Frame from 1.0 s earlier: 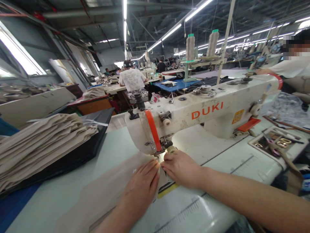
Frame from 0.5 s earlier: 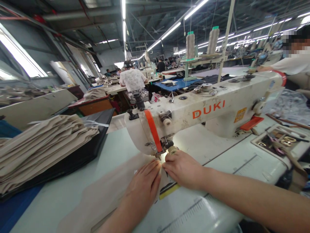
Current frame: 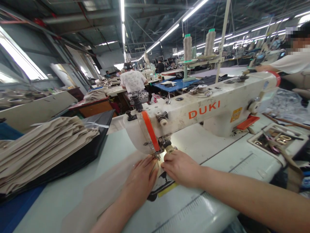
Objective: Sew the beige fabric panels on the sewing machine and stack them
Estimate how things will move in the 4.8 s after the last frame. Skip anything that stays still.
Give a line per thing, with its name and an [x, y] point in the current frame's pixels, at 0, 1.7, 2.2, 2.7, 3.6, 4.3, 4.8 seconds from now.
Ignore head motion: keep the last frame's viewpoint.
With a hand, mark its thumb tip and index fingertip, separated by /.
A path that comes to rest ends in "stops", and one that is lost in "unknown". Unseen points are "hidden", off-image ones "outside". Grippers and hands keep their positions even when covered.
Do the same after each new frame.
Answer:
beige zippered fabric panel: [112, 189] outside hidden hidden hidden hidden hidden
left hand: [154, 168]/[157, 160] outside unknown

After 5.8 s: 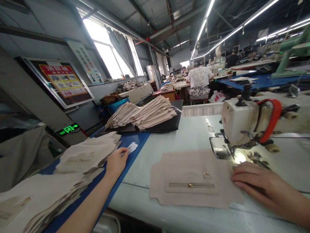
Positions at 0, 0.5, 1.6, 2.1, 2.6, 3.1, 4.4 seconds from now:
beige zippered fabric panel: [193, 179] [193, 179] [192, 164] [196, 159] [197, 158] [195, 158] [197, 154]
small white label strip: [127, 151] [136, 146] hidden hidden hidden hidden hidden
left hand: [126, 151]/[128, 152] [137, 147]/[138, 147] [216, 159]/[223, 164] [220, 160]/[226, 166] [221, 160]/[227, 164] [219, 159]/[226, 164] [229, 160]/[232, 156]
right hand: [238, 183]/[232, 184] [242, 193]/[230, 188] [236, 191]/[230, 186] [234, 189]/[233, 187] [235, 189]/[234, 188] [235, 188]/[234, 188] [233, 161]/[233, 160]

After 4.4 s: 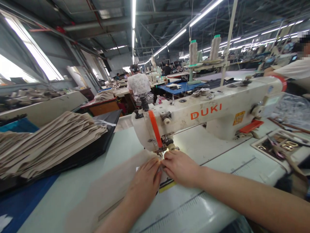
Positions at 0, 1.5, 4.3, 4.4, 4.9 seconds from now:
beige zippered fabric panel: [116, 190] [119, 184] hidden hidden hidden
right hand: [162, 169]/[164, 167] [166, 167]/[168, 170] [164, 188]/[162, 194] [164, 189]/[162, 194] [164, 190]/[164, 193]

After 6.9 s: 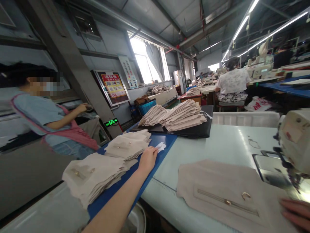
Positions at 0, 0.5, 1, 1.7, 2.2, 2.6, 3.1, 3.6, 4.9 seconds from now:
beige zippered fabric panel: [228, 194] [228, 194] [228, 194] [228, 194] [216, 182] [219, 179] [217, 177] [219, 175] [220, 173]
small white label strip: [159, 148] [158, 147] [157, 148] [157, 137] [257, 184] [264, 177] [276, 190] [282, 194] [241, 169]
left hand: [156, 151]/[159, 152] [154, 150]/[157, 151] [156, 149]/[154, 152] [156, 140]/[157, 141] [249, 184]/[253, 192] [255, 177]/[257, 180] [256, 183]/[267, 191] [265, 187]/[272, 198] [273, 194]/[281, 193]

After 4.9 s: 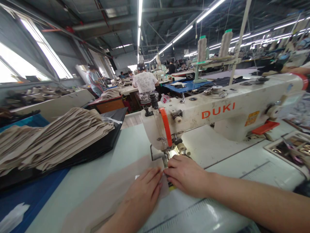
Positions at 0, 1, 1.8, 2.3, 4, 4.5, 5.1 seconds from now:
beige zippered fabric panel: [119, 197] [125, 185] [126, 183] [126, 181] hidden outside hidden
small white label strip: [138, 177] [146, 166] [146, 164] [146, 161] hidden hidden hidden
left hand: [157, 182]/[164, 175] [165, 170]/[169, 161] [166, 170]/[169, 162] [165, 166]/[168, 159] unknown
right hand: [167, 179]/[167, 176] [171, 165]/[171, 165] [173, 166]/[174, 168] [172, 165]/[174, 168] [170, 180]/[164, 190] [172, 186]/[167, 192] [171, 187]/[168, 189]

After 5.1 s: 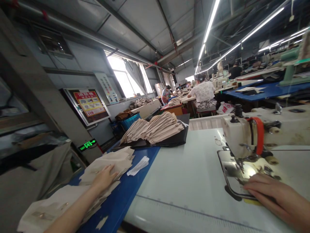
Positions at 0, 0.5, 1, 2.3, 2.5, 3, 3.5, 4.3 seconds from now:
beige zippered fabric panel: [107, 166] [112, 164] [81, 147] [199, 187] stops
small white label strip: hidden hidden hidden hidden hidden hidden [140, 164] [249, 187]
left hand: [117, 170]/[115, 168] [112, 155]/[109, 155] [76, 142]/[76, 146] [230, 198]/[226, 178] [235, 198]/[226, 174] [154, 160]/[156, 156] [139, 166]/[141, 171] [235, 183]/[237, 183]
right hand: [248, 192]/[242, 194] [247, 190]/[242, 192] [247, 190]/[243, 193] [247, 188]/[242, 190] [250, 202]/[249, 209] [251, 196]/[245, 200] [250, 196]/[242, 195] unknown

